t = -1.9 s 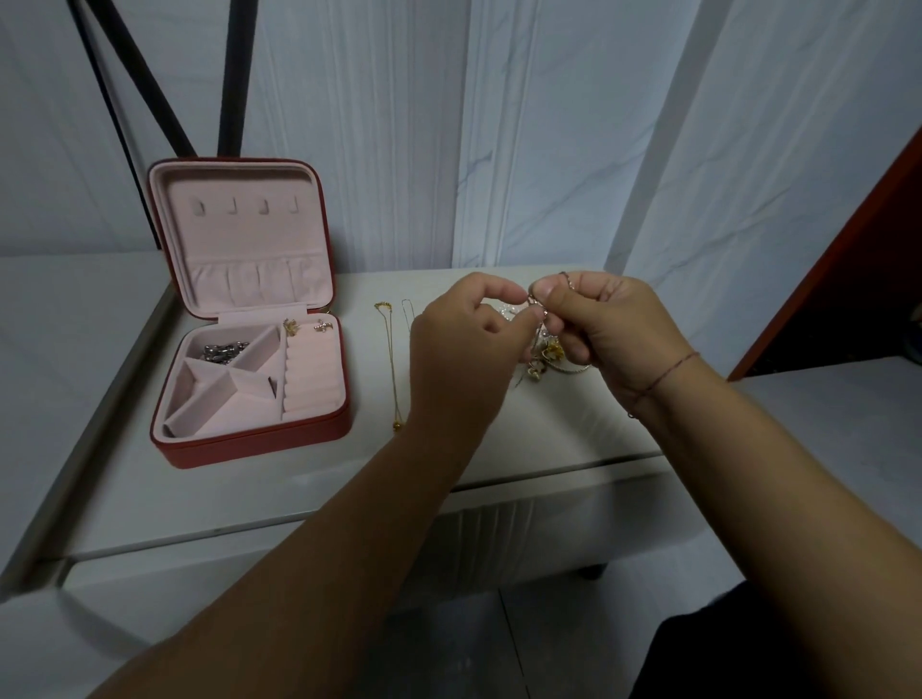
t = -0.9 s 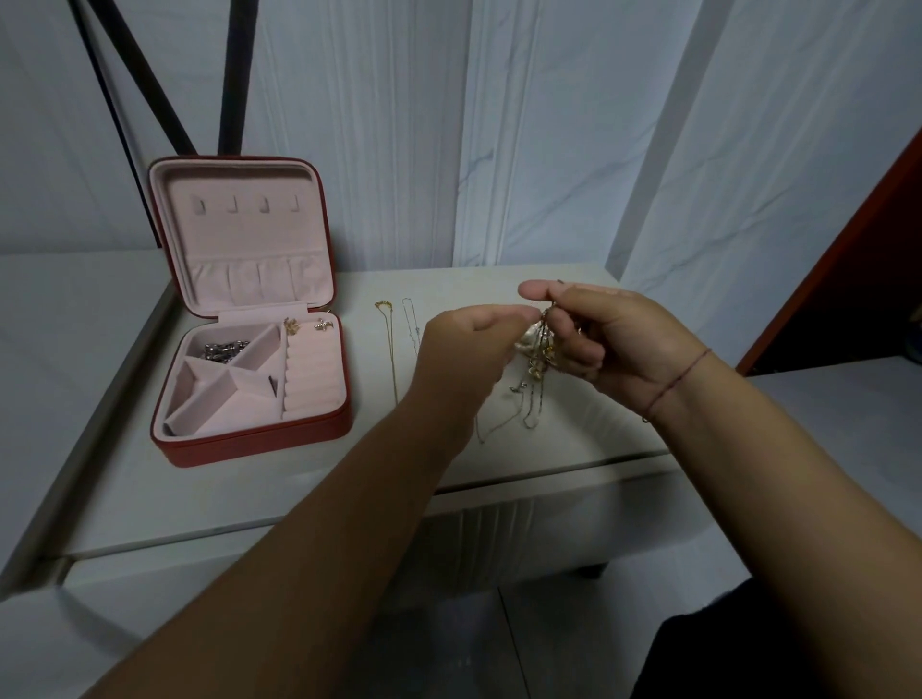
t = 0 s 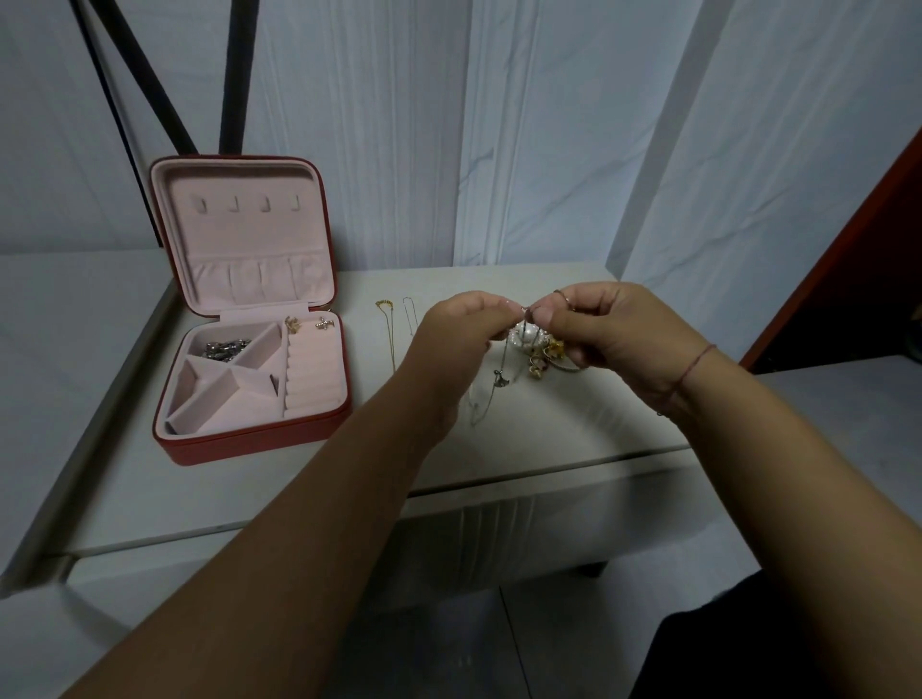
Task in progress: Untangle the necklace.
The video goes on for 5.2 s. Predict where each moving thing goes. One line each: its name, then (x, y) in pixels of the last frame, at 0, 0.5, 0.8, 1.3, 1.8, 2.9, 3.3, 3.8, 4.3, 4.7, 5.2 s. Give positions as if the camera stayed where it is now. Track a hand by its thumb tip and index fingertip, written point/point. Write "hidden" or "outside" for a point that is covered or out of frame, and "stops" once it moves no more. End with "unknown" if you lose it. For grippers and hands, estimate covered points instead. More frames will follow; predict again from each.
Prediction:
tangled silver chain necklace with pendants: (506, 355) (531, 322) (516, 357) (518, 342) (517, 355) (507, 347) (510, 353) (519, 360) (521, 369) (526, 364) (528, 369)
left hand: (512, 309)/(523, 319) (524, 307)/(528, 315) (525, 300)/(521, 304) (508, 304)/(515, 308) (501, 307)/(514, 310) (497, 312)/(507, 314) (509, 318)/(518, 321) (519, 312)/(528, 318) (520, 316)/(529, 320) (502, 296)/(519, 292) (529, 309)/(536, 311)
right hand: (532, 315)/(528, 318) (535, 307)/(527, 312) (526, 309)/(515, 322) (532, 317)/(539, 297) (541, 317)/(524, 314) (564, 314)/(553, 307) (550, 302)/(548, 304) (538, 329)/(537, 329) (527, 308)/(528, 303) (543, 298)/(539, 298) (541, 301)/(535, 302)

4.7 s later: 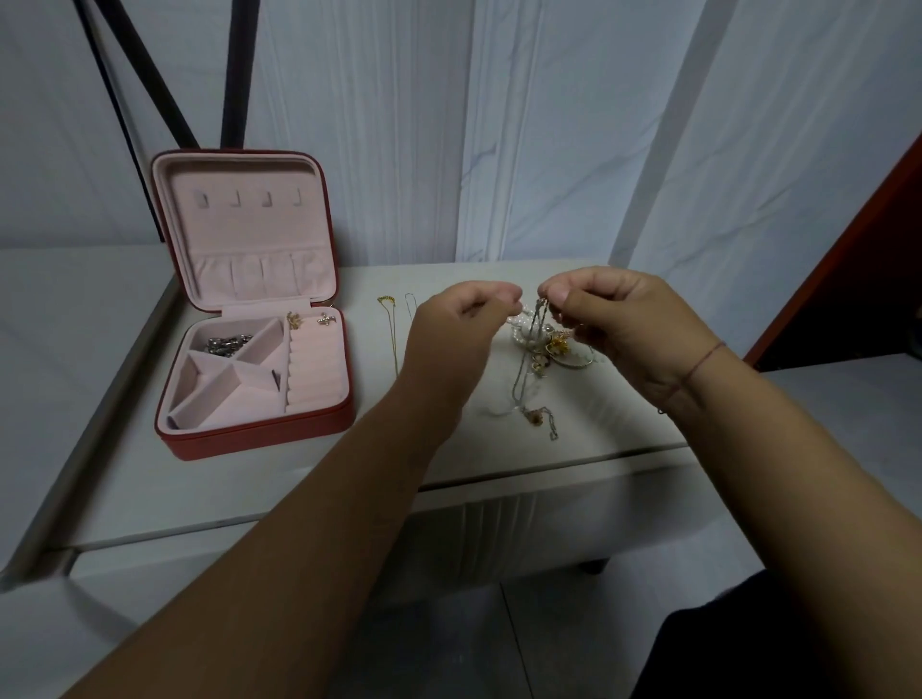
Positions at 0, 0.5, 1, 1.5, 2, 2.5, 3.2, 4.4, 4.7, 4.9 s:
left hand: (505, 292)/(522, 287) (532, 305)/(539, 307) (531, 310)/(544, 321) (535, 324)/(540, 325) (523, 310)/(532, 318) (524, 307)/(536, 311) (515, 291)/(537, 317) (526, 312)/(531, 312) (523, 308)/(535, 311) (519, 306)/(538, 311)
right hand: (546, 294)/(542, 294) (544, 297)/(538, 297) (545, 297)/(537, 316) (549, 308)/(546, 309) (536, 309)/(534, 298) (544, 309)/(542, 312) (527, 309)/(530, 313) (533, 317)/(533, 323) (540, 313)/(542, 318) (545, 302)/(542, 305)

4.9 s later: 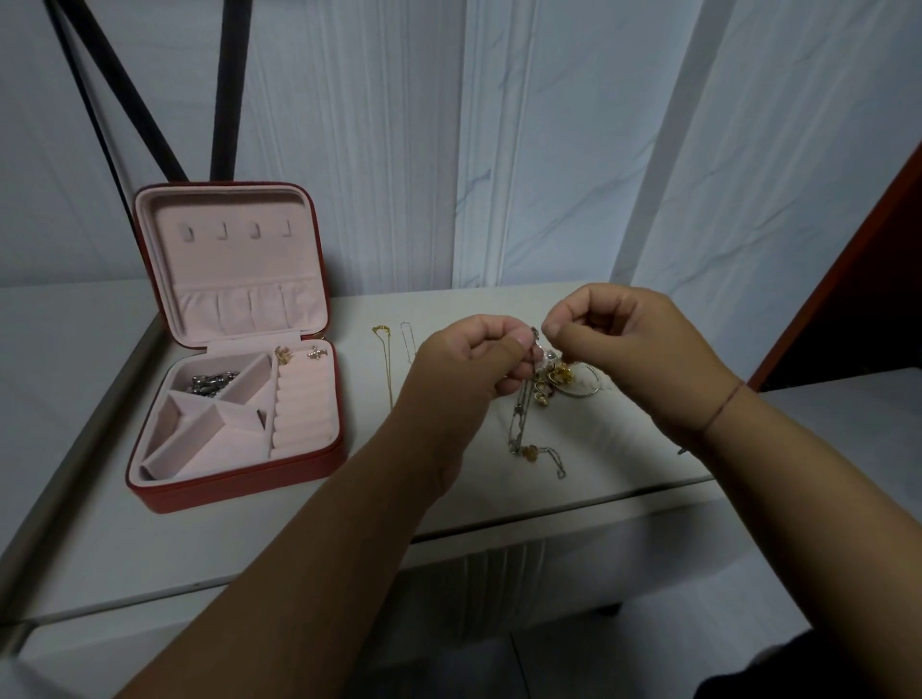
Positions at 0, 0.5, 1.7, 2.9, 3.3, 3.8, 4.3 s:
left hand: (519, 336)/(539, 341) (508, 332)/(529, 340) (522, 351)/(530, 357) (517, 345)/(540, 373) (525, 343)/(548, 370) (532, 342)/(549, 347) (523, 336)/(540, 348)
right hand: (546, 332)/(544, 335) (522, 345)/(525, 349) (531, 349)/(523, 353) (540, 350)/(540, 356) (552, 342)/(550, 348) (564, 326)/(567, 327) (538, 338)/(537, 333)

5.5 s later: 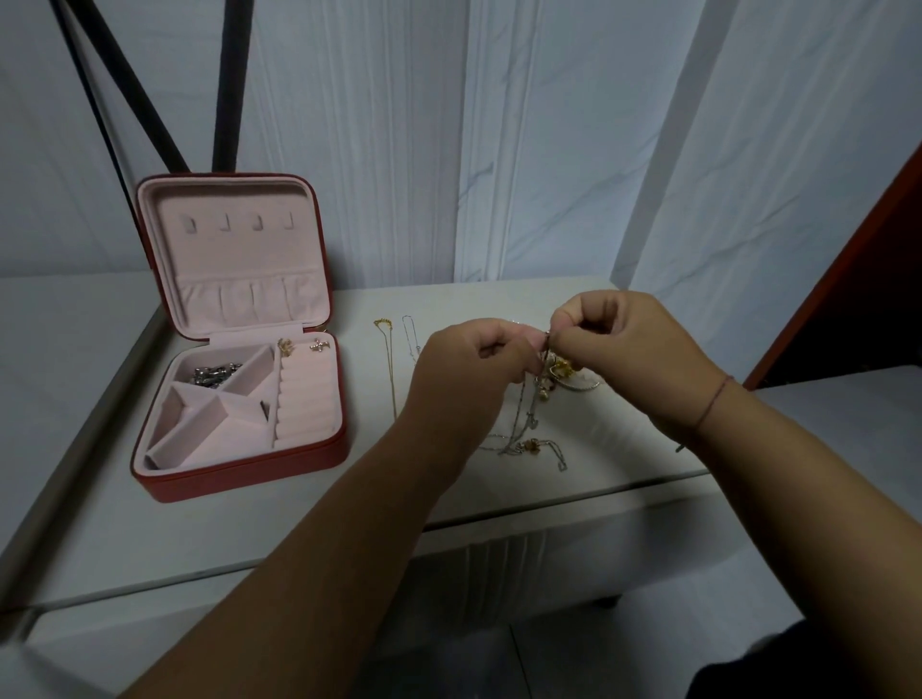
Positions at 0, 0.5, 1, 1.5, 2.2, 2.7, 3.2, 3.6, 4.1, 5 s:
left hand: (532, 329)/(550, 344) (524, 325)/(542, 338) (525, 324)/(541, 333) (527, 326)/(542, 335) (523, 323)/(543, 335) (527, 333)/(542, 343) (510, 318)/(534, 339) (518, 315)/(533, 331) (531, 322)/(523, 323) (526, 326)/(524, 328)
right hand: (538, 339)/(550, 353) (547, 336)/(544, 342) (539, 338)/(538, 339) (544, 337)/(541, 342) (536, 334)/(535, 335) (546, 335)/(539, 330) (540, 334)/(529, 330) (544, 318)/(542, 329) (541, 320)/(542, 332) (534, 330)/(536, 342)

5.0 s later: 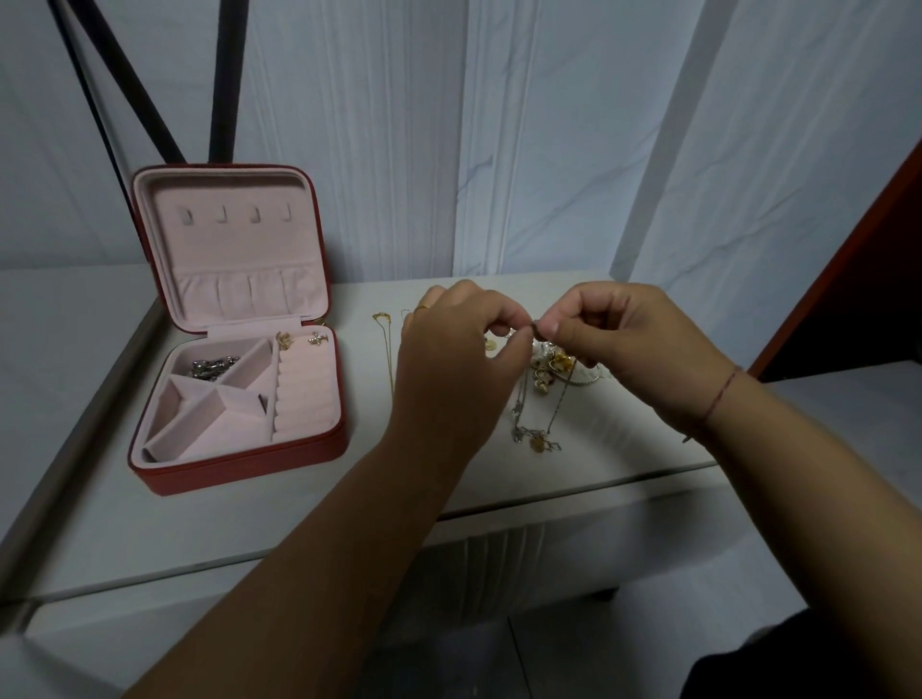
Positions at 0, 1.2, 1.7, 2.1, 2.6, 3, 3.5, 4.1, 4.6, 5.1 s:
left hand: (525, 319)/(524, 321) (526, 322)/(536, 322) (527, 328)/(539, 332) (530, 324)/(545, 347) (537, 335)/(542, 354) (539, 342)/(545, 359) (520, 332)/(519, 347) (529, 331)/(520, 349) (526, 332)/(521, 349) (520, 335)/(523, 357)
right hand: (534, 322)/(535, 335) (536, 325)/(535, 326) (538, 330)/(537, 332) (538, 338)/(534, 338) (546, 339)/(541, 341) (547, 348)/(548, 347) (528, 331)/(536, 331) (541, 324)/(533, 329) (530, 327)/(530, 331) (527, 324)/(525, 334)

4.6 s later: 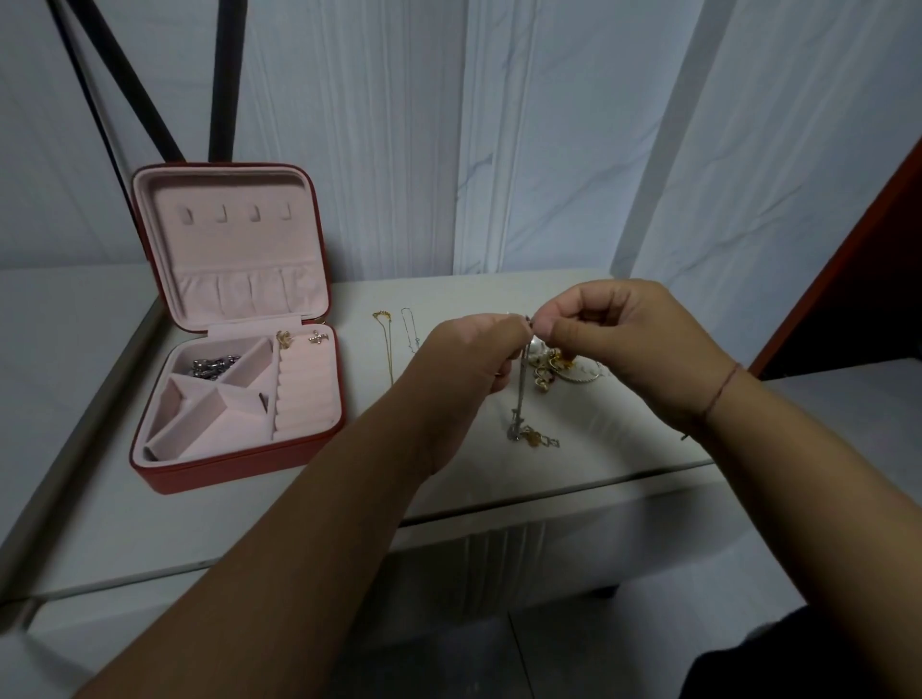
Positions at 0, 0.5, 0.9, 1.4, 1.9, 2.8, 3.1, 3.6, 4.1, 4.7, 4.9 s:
left hand: (526, 330)/(521, 347) (520, 333)/(523, 356) (518, 333)/(521, 349) (530, 337)/(541, 350) (534, 321)/(534, 312) (515, 334)/(524, 346) (524, 341)/(523, 346) (512, 335)/(522, 343) (513, 344)/(520, 339) (530, 331)/(528, 329) (527, 331)/(529, 337)
right hand: (530, 325)/(530, 329) (527, 322)/(525, 333) (523, 335)/(524, 340) (533, 332)/(535, 340) (544, 326)/(542, 331) (535, 335)/(539, 343) (530, 342)/(536, 345) (522, 337)/(522, 341) (533, 336)/(530, 343) (535, 342)/(535, 346) (535, 340)/(539, 345)

